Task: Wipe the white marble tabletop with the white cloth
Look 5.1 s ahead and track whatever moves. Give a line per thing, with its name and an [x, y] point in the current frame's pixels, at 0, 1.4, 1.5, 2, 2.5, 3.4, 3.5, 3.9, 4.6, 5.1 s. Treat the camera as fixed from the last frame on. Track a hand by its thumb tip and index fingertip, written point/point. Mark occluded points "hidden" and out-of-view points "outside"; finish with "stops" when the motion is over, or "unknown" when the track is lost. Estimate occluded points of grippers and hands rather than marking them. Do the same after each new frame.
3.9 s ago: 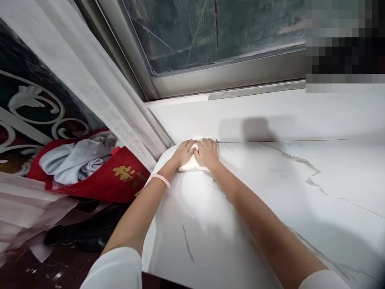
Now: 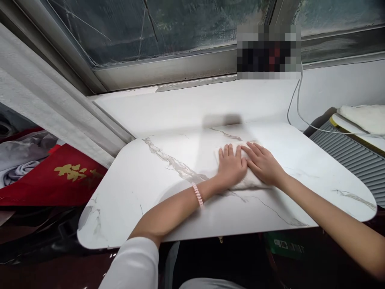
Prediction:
folded white cloth: [244, 168] [259, 137] [264, 143] [322, 201] [319, 175] [270, 138] [272, 148] [274, 203] [233, 155] [227, 139]
left hand: [244, 157]/[239, 146] [260, 129]/[256, 123] [265, 135]/[260, 128] [322, 190]/[306, 168] [324, 165]/[312, 151] [273, 132]/[268, 125] [276, 140]/[270, 131] [276, 191]/[269, 171] [232, 145]/[232, 138] [224, 130]/[224, 125]

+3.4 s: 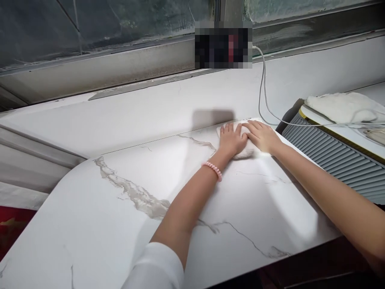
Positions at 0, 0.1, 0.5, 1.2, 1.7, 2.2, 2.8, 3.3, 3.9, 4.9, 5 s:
folded white cloth: [244, 140] [246, 151] [250, 227] [205, 166] [198, 146] [192, 211] [155, 204] [147, 160] [106, 249] [95, 175] [94, 175]
left hand: [246, 133]/[240, 125] [248, 142]/[242, 132] [250, 212]/[242, 185] [201, 155]/[201, 146] [193, 137]/[194, 131] [189, 197]/[188, 178] [149, 195]/[151, 179] [142, 150]/[143, 142] [100, 236]/[108, 210] [88, 165]/[97, 156] [86, 167]/[95, 157]
right hand: [247, 133]/[242, 126] [250, 142]/[244, 133] [252, 212]/[243, 184] [205, 155]/[202, 147] [198, 137]/[195, 131] [194, 199]/[191, 180] [156, 199]/[155, 180] [145, 151]/[145, 143] [107, 242]/[107, 213] [85, 171]/[95, 158] [85, 172]/[93, 159]

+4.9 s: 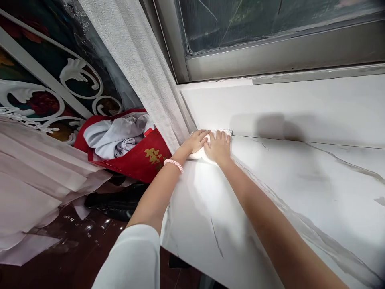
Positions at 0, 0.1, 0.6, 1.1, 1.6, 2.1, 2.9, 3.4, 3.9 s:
folded white cloth: [208, 147] [207, 147] [197, 181] [219, 244] [257, 158] [284, 168] outside [341, 168] [378, 200]
left hand: [207, 138]/[211, 132] [206, 138]/[209, 132] [196, 170]/[197, 157] [216, 226]/[213, 200] [254, 149]/[251, 140] [282, 158]/[276, 147] outside [341, 154]/[339, 144] [379, 185]/[366, 166]
right hand: [208, 141]/[212, 133] [207, 142]/[211, 134] [198, 176]/[200, 160] [223, 238]/[216, 207] [261, 152]/[254, 142] [291, 162]/[281, 148] outside/[383, 234] [353, 157]/[340, 143] outside/[366, 168]

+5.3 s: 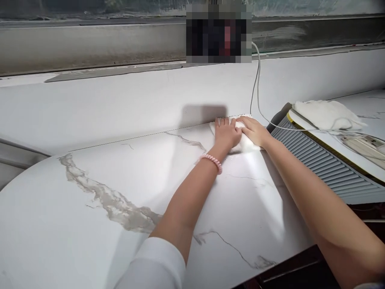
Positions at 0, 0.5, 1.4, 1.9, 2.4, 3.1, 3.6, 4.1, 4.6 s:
folded white cloth: [240, 136] [263, 157] [221, 193] [207, 144] [206, 169] [169, 255] [153, 159] [149, 161] [98, 281]
left hand: [238, 128]/[234, 121] [262, 149]/[257, 137] [221, 182]/[219, 163] [205, 134]/[205, 127] [204, 162]/[203, 148] [165, 243]/[167, 208] [146, 149]/[149, 138] [143, 152]/[144, 141] [85, 265]/[99, 227]
right hand: [242, 129]/[235, 123] [268, 150]/[259, 141] [225, 182]/[219, 165] [210, 135]/[205, 128] [208, 163]/[204, 150] [173, 241]/[166, 210] [152, 151]/[151, 142] [149, 153]/[148, 144] [105, 270]/[99, 240]

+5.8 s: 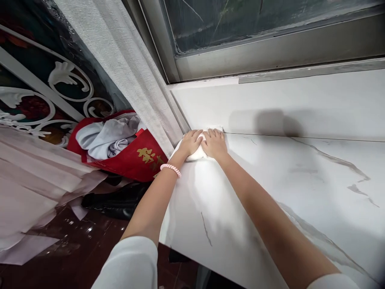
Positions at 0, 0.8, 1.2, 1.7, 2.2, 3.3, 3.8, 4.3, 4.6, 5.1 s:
folded white cloth: [201, 147] [206, 222] [245, 188] [283, 154] [311, 207] [360, 162] [377, 177] outside outside outside
left hand: [201, 137]/[203, 131] [204, 207]/[204, 188] [244, 176]/[242, 162] [280, 142]/[277, 134] [310, 188]/[302, 170] [364, 147]/[356, 143] [382, 165]/[368, 152] outside unknown
right hand: [205, 140]/[205, 133] [210, 221]/[207, 196] [251, 182]/[243, 166] [290, 146]/[281, 136] [325, 198]/[312, 176] [372, 150]/[356, 140] unknown

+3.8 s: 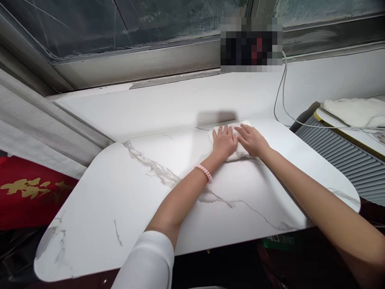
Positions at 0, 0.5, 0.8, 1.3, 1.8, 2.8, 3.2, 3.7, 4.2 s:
folded white cloth: [237, 142] [287, 204] [305, 213] [277, 142] [265, 130] [258, 207] [234, 152] [224, 137] [223, 185]
left hand: [234, 135]/[232, 128] [293, 197]/[280, 173] [314, 207]/[299, 179] [280, 136]/[276, 127] [266, 123]/[262, 116] [260, 200]/[254, 178] [231, 140]/[230, 132] [222, 128]/[221, 121] [222, 176]/[221, 160]

